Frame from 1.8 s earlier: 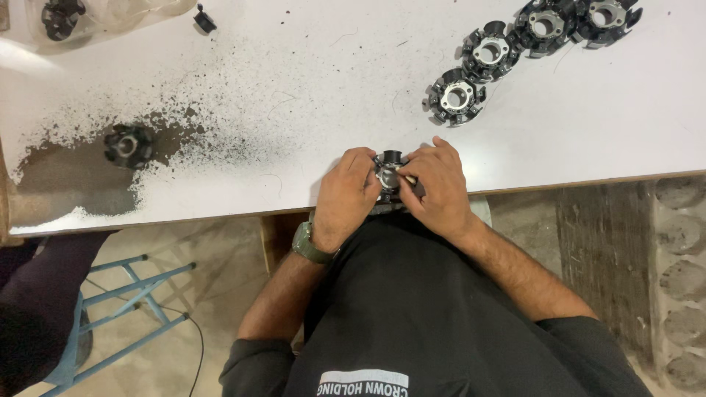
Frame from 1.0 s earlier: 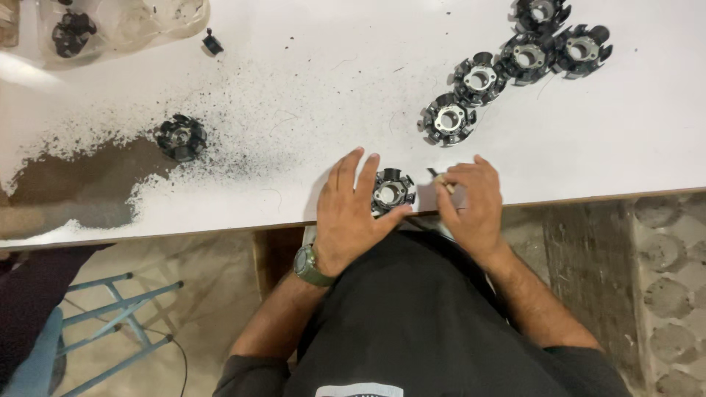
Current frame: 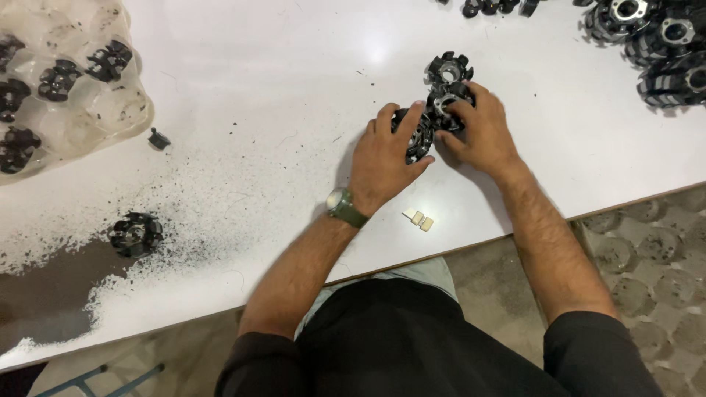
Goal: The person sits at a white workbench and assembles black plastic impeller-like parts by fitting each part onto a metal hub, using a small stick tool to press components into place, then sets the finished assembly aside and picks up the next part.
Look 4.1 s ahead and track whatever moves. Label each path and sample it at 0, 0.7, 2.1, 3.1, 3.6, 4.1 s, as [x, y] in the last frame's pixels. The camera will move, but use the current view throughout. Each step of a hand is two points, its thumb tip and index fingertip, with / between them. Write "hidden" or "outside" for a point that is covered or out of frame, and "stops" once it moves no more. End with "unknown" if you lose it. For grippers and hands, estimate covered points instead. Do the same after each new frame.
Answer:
small blade tool with taped handle: [418, 219] [418, 219] [427, 203] [364, 224] [369, 218] [346, 244]
black spoked ring with metal hub: [411, 132] [401, 145] hidden hidden hidden hidden
black spoked ring with metal hub: [415, 139] [404, 150] hidden hidden hidden hidden
black spoked ring with metal hub: [446, 112] [455, 69] hidden hidden hidden hidden
black spoked ring with metal hub: [452, 106] [460, 63] hidden hidden hidden hidden
black spoked ring with metal hub: [136, 235] [136, 235] [136, 235] [317, 245] [317, 247] [308, 249]
left hand: [427, 165]/[418, 107] [417, 172]/[410, 119] [227, 239]/[144, 216] [333, 242]/[322, 236] [333, 245]/[326, 240] [333, 247]/[328, 239]
right hand: [443, 135]/[451, 106] [439, 95]/[460, 68] [434, 203]/[439, 191] [377, 227]/[374, 218] [382, 222]/[379, 210] [356, 247]/[351, 237]

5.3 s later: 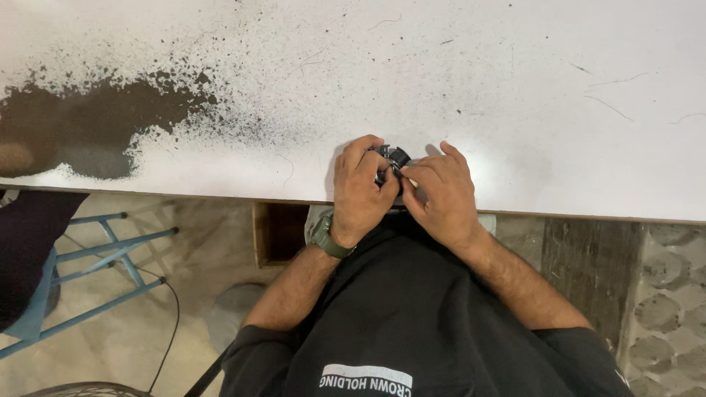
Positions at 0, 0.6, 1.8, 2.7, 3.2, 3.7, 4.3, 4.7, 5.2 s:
small blade tool with taped handle: [410, 181] [417, 170] [404, 175] [414, 174] [555, 127] [555, 126] [539, 146] [438, 187] [420, 195]
black spoked ring with metal hub: [388, 169] [391, 172] [391, 173] [406, 177] [541, 130] [544, 131] stops
black spoked ring with metal hub: hidden hidden hidden [30, 147] [30, 147] [235, 90] [337, 158] [401, 189] [402, 188]
left hand: [390, 171]/[384, 169] [382, 167]/[376, 148] [376, 166]/[375, 160] [381, 186]/[380, 180] [188, 79]/[87, 42] [281, 103]/[208, 23] [349, 184]/[335, 133] [414, 204]/[399, 167] [395, 187]/[392, 179]
right hand: [405, 180]/[405, 171] [412, 172]/[416, 164] [400, 180]/[401, 169] [418, 176]/[418, 168] [552, 136]/[563, 132] [553, 132]/[564, 127] [536, 149]/[545, 147] [433, 186]/[440, 178] [413, 196]/[420, 188]

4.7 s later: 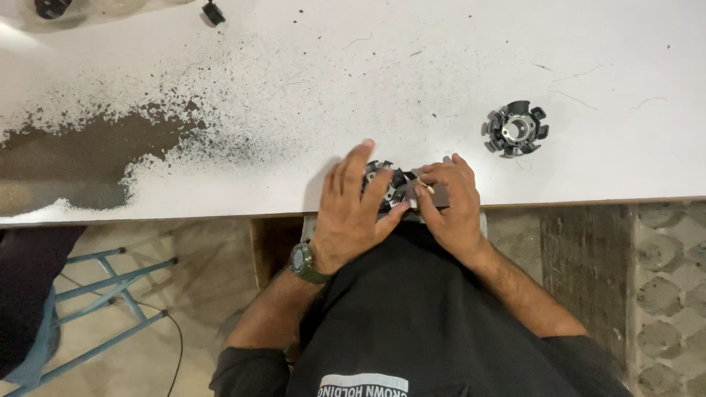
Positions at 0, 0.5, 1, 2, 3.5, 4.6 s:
small blade tool with taped handle: [425, 187] [409, 197] [406, 197] [407, 198] [401, 193] [402, 179]
left hand: [403, 206]/[384, 171] [384, 192]/[380, 184] [385, 198]/[384, 189] [383, 191]/[379, 184] [372, 183]/[363, 184] [370, 186]/[373, 176]
right hand: [420, 188]/[425, 179] [403, 199]/[408, 190] [403, 198]/[404, 189] [400, 198]/[402, 188] [397, 194]/[399, 184] [395, 181]/[398, 171]

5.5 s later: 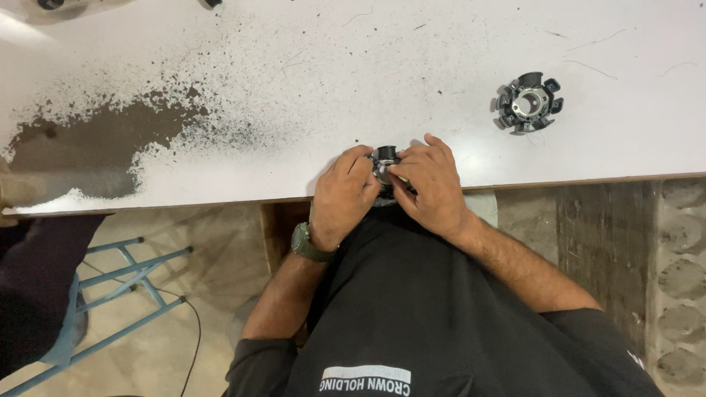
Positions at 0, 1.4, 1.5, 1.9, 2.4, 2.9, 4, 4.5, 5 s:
small blade tool with taped handle: [400, 176] [500, 114] [454, 137] [399, 142] [406, 144] [402, 181] [400, 185] [400, 185] [401, 192]
black spoked ring with metal hub: [385, 173] [491, 110] stops
small black plastic bobbin: [211, 2] [348, 126] [365, 151] [385, 166] stops
left hand: [369, 172]/[367, 167] [355, 138]/[358, 115] [362, 163]/[364, 143] [369, 177]/[382, 156] [369, 182]/[370, 169] stops
right hand: [393, 177]/[393, 169] [498, 121]/[498, 115] [458, 152]/[450, 148] [388, 179]/[393, 155] [390, 179]/[398, 156] [397, 184]/[395, 173] [395, 185]/[395, 177] stops

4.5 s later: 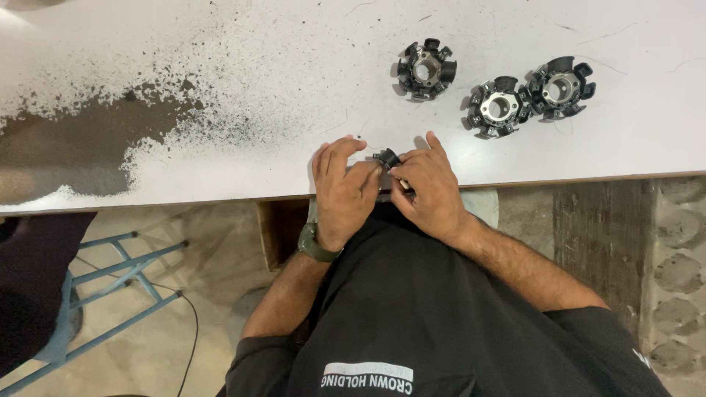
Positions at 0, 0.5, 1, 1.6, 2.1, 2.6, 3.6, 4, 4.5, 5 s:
small blade tool with taped handle: [403, 182] [403, 188] [401, 166] [399, 138] [393, 143] [409, 153] [393, 157] [447, 150] [436, 158] [431, 184]
black spoked ring with metal hub: [426, 69] [426, 69] [426, 69] [426, 69] [426, 69] [426, 69] [426, 69] [429, 70] [413, 169] [405, 170]
small black plastic bobbin: [387, 160] [387, 159] [388, 155] [389, 159] [388, 165] [393, 162] [356, 130] [312, 65] stops
left hand: [375, 169]/[374, 166] [375, 175]/[375, 169] [375, 171]/[373, 151] [377, 167]/[375, 159] [376, 169]/[374, 161] [377, 171]/[373, 168] [340, 123]/[324, 92] [419, 105]/[461, 35] [412, 187]/[418, 156] [400, 173]/[399, 162]
right hand: [396, 183]/[396, 174] [399, 183]/[396, 178] [400, 172]/[394, 166] [387, 174]/[395, 151] [385, 181]/[389, 155] [403, 175]/[401, 163] [395, 165]/[396, 152] [453, 158]/[455, 149] [438, 166]/[451, 154] [423, 182]/[426, 173]

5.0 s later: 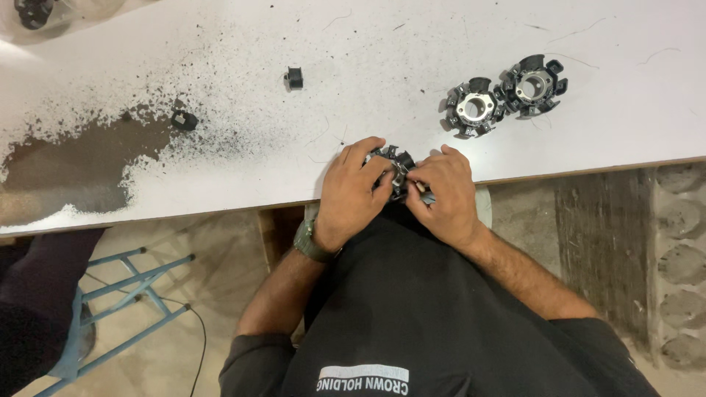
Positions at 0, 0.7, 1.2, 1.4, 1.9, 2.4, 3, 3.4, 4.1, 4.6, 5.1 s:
small blade tool with taped handle: [418, 185] [415, 181] [417, 183] [415, 179] [420, 173] [410, 181] [409, 187] [412, 176] [600, 123] [622, 123] [575, 101]
black spoked ring with metal hub: [533, 86] [533, 86] [533, 86] [533, 86] [533, 86] [533, 86] [533, 86] [533, 86] [533, 86] outside hidden
black spoked ring with metal hub: [474, 107] [474, 107] [474, 107] [474, 107] [474, 107] [474, 107] [474, 107] [474, 107] [474, 107] outside hidden
black spoked ring with metal hub: [389, 173] [391, 173] [394, 172] [393, 172] [387, 175] [393, 179] [391, 179] [392, 176] [470, 105] outside hidden
left hand: [388, 176]/[386, 166] [393, 174]/[388, 170] [396, 173]/[391, 172] [395, 172]/[390, 168] [378, 169]/[379, 159] [379, 166]/[378, 155] [375, 176]/[373, 169] [387, 177]/[369, 148] [477, 135]/[481, 68] [633, 71]/outside [243, 133]/[204, 108]
right hand: [411, 184]/[412, 175] [409, 180]/[411, 172] [411, 181]/[410, 172] [410, 179]/[411, 171] [411, 173]/[413, 166] [403, 183]/[404, 174] [401, 185]/[403, 179] [408, 174]/[409, 168] [598, 133]/[617, 130] [617, 134]/[638, 129] [578, 114]/[592, 106]

